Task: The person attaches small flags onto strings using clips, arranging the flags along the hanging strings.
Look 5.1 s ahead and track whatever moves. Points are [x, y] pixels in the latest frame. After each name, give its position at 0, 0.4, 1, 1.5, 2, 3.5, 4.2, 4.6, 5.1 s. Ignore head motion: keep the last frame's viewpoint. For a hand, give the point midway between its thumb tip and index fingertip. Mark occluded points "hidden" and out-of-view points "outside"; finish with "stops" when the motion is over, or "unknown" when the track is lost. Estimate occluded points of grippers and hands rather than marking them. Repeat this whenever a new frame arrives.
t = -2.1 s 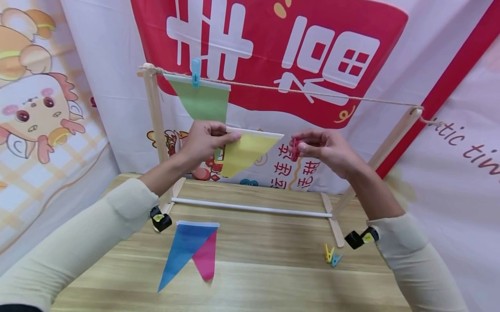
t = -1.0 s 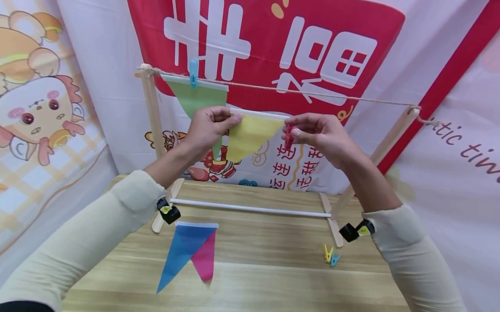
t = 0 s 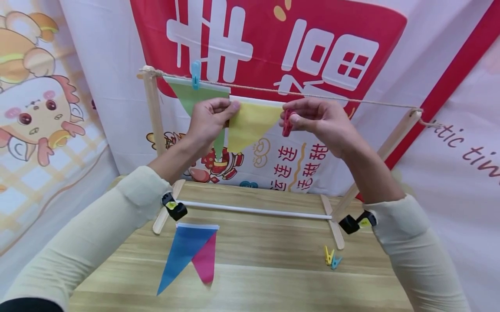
yellow triangular flag: [251, 121] [251, 116] [250, 113] stops
red clothespin: [287, 123] [287, 114] [283, 95] [276, 80] [267, 73] [256, 85] stops
left hand: [235, 103] [236, 97] [235, 95] [235, 94] [233, 94] [233, 90] [233, 93] [230, 98] [225, 105]
right hand: [282, 112] [282, 101] [277, 83] [272, 66] [265, 58] [249, 69] [250, 74] [258, 73] [269, 72]

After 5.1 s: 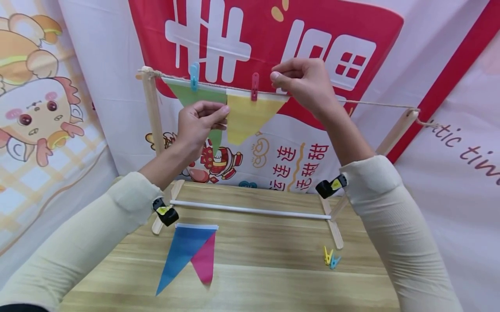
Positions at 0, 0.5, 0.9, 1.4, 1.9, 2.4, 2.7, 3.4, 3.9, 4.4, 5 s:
left hand: [223, 105] [221, 113] [223, 117] [222, 124] [222, 128] [224, 134] [224, 139] [218, 149] [216, 158] [215, 166] [210, 175]
right hand: [267, 73] [274, 70] [279, 75] [284, 83] [287, 96] [287, 116] [291, 126] [292, 151] [290, 170] [291, 179] [298, 195]

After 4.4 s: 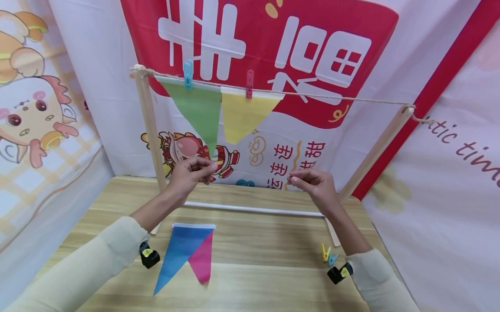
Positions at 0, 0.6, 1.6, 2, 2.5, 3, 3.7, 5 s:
light blue clothespin: [332, 260] [332, 260] [332, 260] [332, 260] [332, 260] [332, 260] [328, 259] [320, 251]
left hand: [211, 165] [207, 173] [196, 190] [195, 196] [194, 202] [193, 208] [190, 223] [188, 225]
right hand: [288, 177] [295, 193] [309, 216] [318, 226] [329, 241] [336, 252] [324, 251] [316, 241]

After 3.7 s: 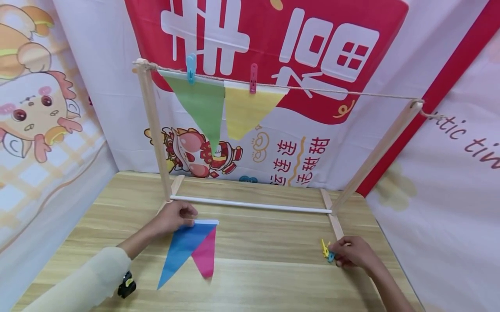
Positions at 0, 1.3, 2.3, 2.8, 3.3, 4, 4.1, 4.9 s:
blue triangular flag: [184, 244] [186, 243] [189, 238] [198, 232] [202, 232] [215, 217] [216, 215] [226, 193]
light blue clothespin: [331, 257] [324, 248] [327, 241] [325, 235] [322, 232] [320, 224] [320, 222] [321, 206]
left hand: [193, 218] [191, 221] [197, 215] [202, 213] [206, 213] [212, 200] [213, 198] [223, 181]
right hand: [327, 248] [320, 238] [324, 231] [321, 226] [318, 222] [316, 214] [317, 212] [317, 196]

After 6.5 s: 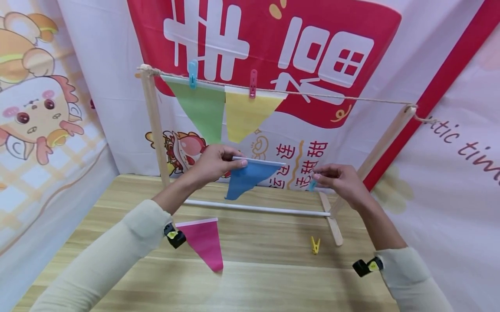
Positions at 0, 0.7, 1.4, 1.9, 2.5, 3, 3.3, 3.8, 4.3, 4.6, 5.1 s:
blue triangular flag: [250, 174] [260, 162] [261, 149] [264, 144] [268, 141] [272, 132] [277, 129] [287, 125] [295, 125] [302, 120] [305, 117]
light blue clothespin: [312, 184] [311, 170] [312, 161] [312, 153] [309, 141] [309, 128] [309, 123] [311, 109] [315, 98] [316, 92] [319, 84]
left hand: [243, 161] [254, 147] [254, 136] [257, 130] [261, 125] [266, 117] [270, 113] [276, 109] [282, 108] [286, 104] [288, 100]
right hand: [309, 173] [308, 159] [308, 151] [308, 144] [305, 130] [305, 115] [306, 108] [308, 95] [312, 82] [315, 76] [318, 66]

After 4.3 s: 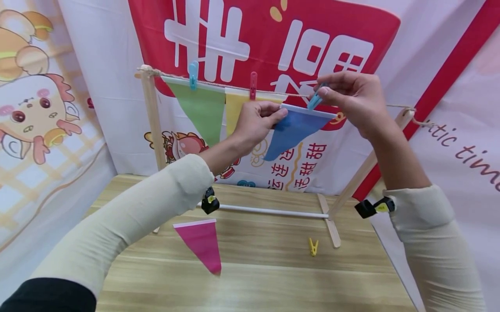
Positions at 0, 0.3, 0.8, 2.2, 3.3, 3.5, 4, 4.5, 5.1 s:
blue triangular flag: [295, 127] [302, 122] stops
light blue clothespin: [316, 101] [317, 94] [320, 87] [316, 97] stops
left hand: [282, 110] [287, 106] [289, 101] [290, 101] [282, 109] [280, 112] [272, 119] [264, 125] [253, 132]
right hand: [313, 84] [316, 79] [319, 69] [309, 80] [311, 84] [315, 83] [332, 77] [331, 84] [320, 99]

